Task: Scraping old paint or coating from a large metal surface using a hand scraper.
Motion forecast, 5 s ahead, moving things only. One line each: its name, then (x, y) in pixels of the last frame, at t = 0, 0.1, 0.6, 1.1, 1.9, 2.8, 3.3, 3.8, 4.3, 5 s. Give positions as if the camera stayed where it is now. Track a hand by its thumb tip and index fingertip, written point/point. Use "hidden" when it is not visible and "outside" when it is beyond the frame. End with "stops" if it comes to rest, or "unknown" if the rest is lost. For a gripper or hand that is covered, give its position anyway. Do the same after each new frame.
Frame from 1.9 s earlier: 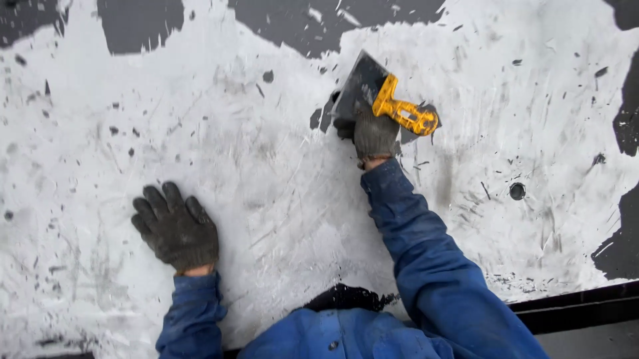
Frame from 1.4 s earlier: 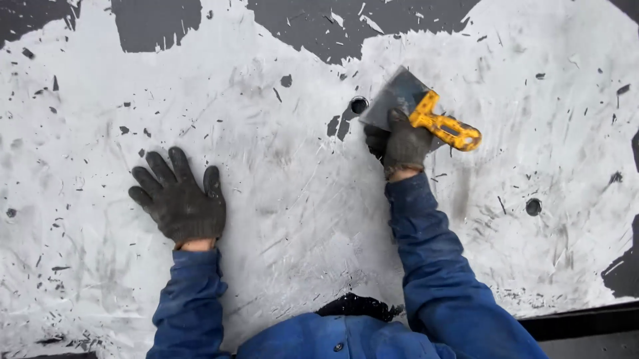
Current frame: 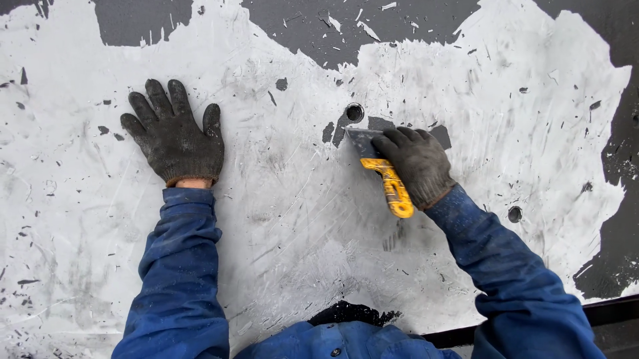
metal scraper with yellow handle: (379, 167) (370, 158) (359, 163) (354, 179) (350, 171) (353, 176) (349, 178) (343, 157) stops
left hand: (216, 108)/(174, 85) (215, 108)/(177, 84) (274, 135)/(243, 103) (344, 155)/(334, 143) (346, 166)/(337, 136) (352, 166)/(350, 138) (352, 170)/(348, 140) (342, 160)/(340, 132) stops
right hand: (381, 156)/(373, 140) (377, 152)/(368, 135) (355, 147)/(366, 142) (356, 153)/(362, 142) (360, 165)/(365, 152) (367, 171)/(366, 161) (367, 156)/(370, 155) (363, 156)/(366, 155) (364, 158)/(366, 155) (361, 154)/(365, 150)

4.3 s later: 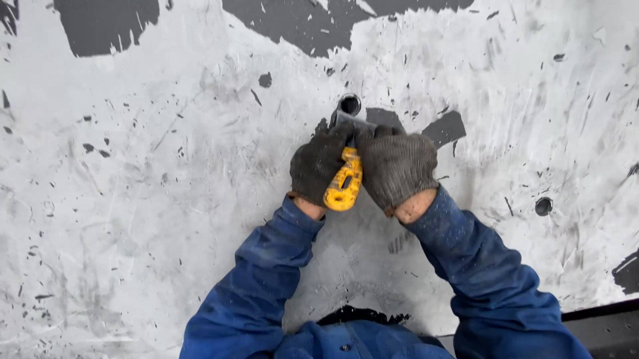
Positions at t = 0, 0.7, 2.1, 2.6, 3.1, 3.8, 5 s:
metal scraper with yellow handle: (350, 157) (350, 155) (338, 163) (339, 149) (343, 166) (484, 197) (491, 338)
left hand: (353, 159)/(348, 129) (352, 155)/(349, 127) (343, 144)/(351, 125) (342, 138)/(352, 124) (341, 148)/(359, 116) (407, 193)/(395, 147) (392, 221)/(386, 186)
right hand: (373, 152)/(376, 149) (370, 148)/(373, 144) (360, 150)/(364, 145) (354, 161)/(352, 166) (348, 160)/(362, 152) (463, 193)/(452, 185) (486, 329)/(468, 318)

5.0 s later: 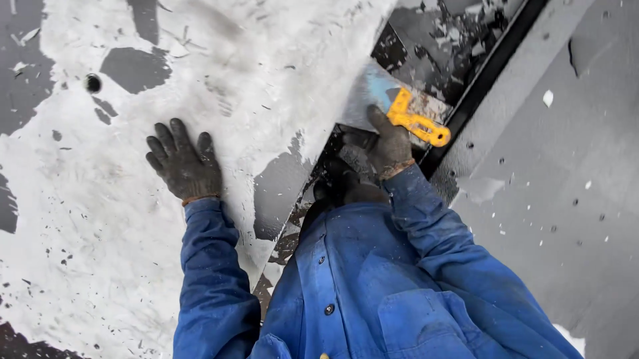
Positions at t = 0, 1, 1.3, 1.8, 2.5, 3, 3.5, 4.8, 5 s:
metal scraper with yellow handle: (397, 108) (440, 237) (449, 229) (421, 179) (360, 119) (366, 124) (361, 130) (348, 147) (349, 157)
left hand: (210, 137)/(177, 122) (203, 138)/(176, 121) (206, 132)/(177, 116) (219, 144)/(184, 124) (228, 195)/(194, 173) (158, 188)/(118, 180) (156, 188)/(116, 181) (161, 193)/(124, 184) (161, 199)/(123, 191)
right hand: (375, 110)/(373, 114) (432, 228)/(423, 223) (441, 221)/(430, 215) (396, 158)/(403, 167) (343, 128)/(344, 120) (351, 141)/(352, 127) (347, 145)/(346, 139) (321, 158)/(339, 140) (332, 169)/(337, 162)

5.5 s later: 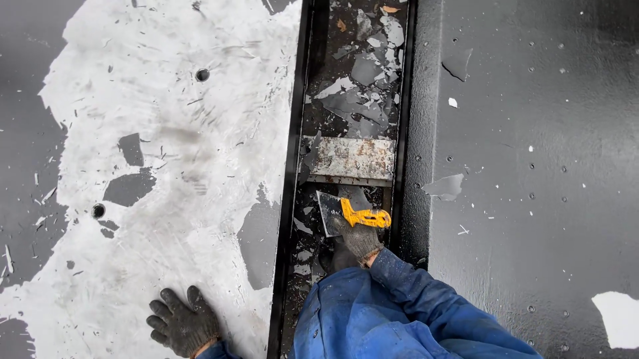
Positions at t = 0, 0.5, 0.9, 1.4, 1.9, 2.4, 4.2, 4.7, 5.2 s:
metal scraper with yellow handle: (348, 212) (344, 213) (340, 211) (326, 212) (319, 215) (318, 220) hidden hidden hidden
left hand: (193, 288)/(164, 294) (203, 294)/(174, 297) (217, 292)/(186, 289) (224, 292)/(194, 289) (229, 292)/(199, 288) (229, 297)/(199, 293) unknown
right hand: (337, 223)/(340, 214) (332, 224)/(338, 211) (329, 226)/(334, 229) (316, 226)/(323, 223) (310, 231)/(314, 221) (309, 233)/(312, 223) (402, 238)/(405, 239) (320, 214)/(318, 216) (356, 249)/(354, 255)

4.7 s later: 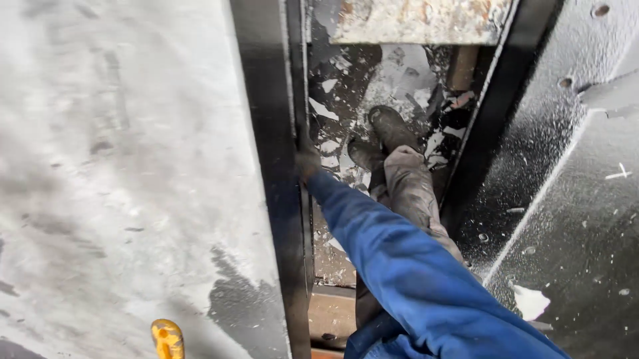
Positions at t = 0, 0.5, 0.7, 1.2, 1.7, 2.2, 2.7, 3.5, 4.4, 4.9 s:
right hand: (302, 150)/(299, 150) (356, 247)/(353, 249) (334, 276)/(331, 264) outside outside outside outside outside outside outside

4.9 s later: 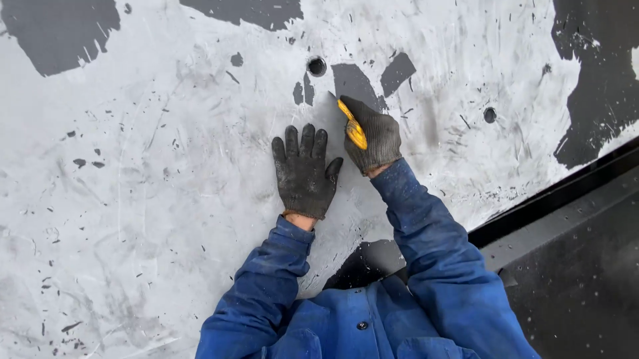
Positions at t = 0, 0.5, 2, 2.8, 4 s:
metal scraper with yellow handle: (346, 113) (343, 107) (340, 141) (333, 143) (350, 153)
right hand: (345, 134)/(338, 100) (353, 117)/(342, 90) (338, 155)/(338, 118) (341, 143)/(340, 118) (349, 162)/(352, 122)

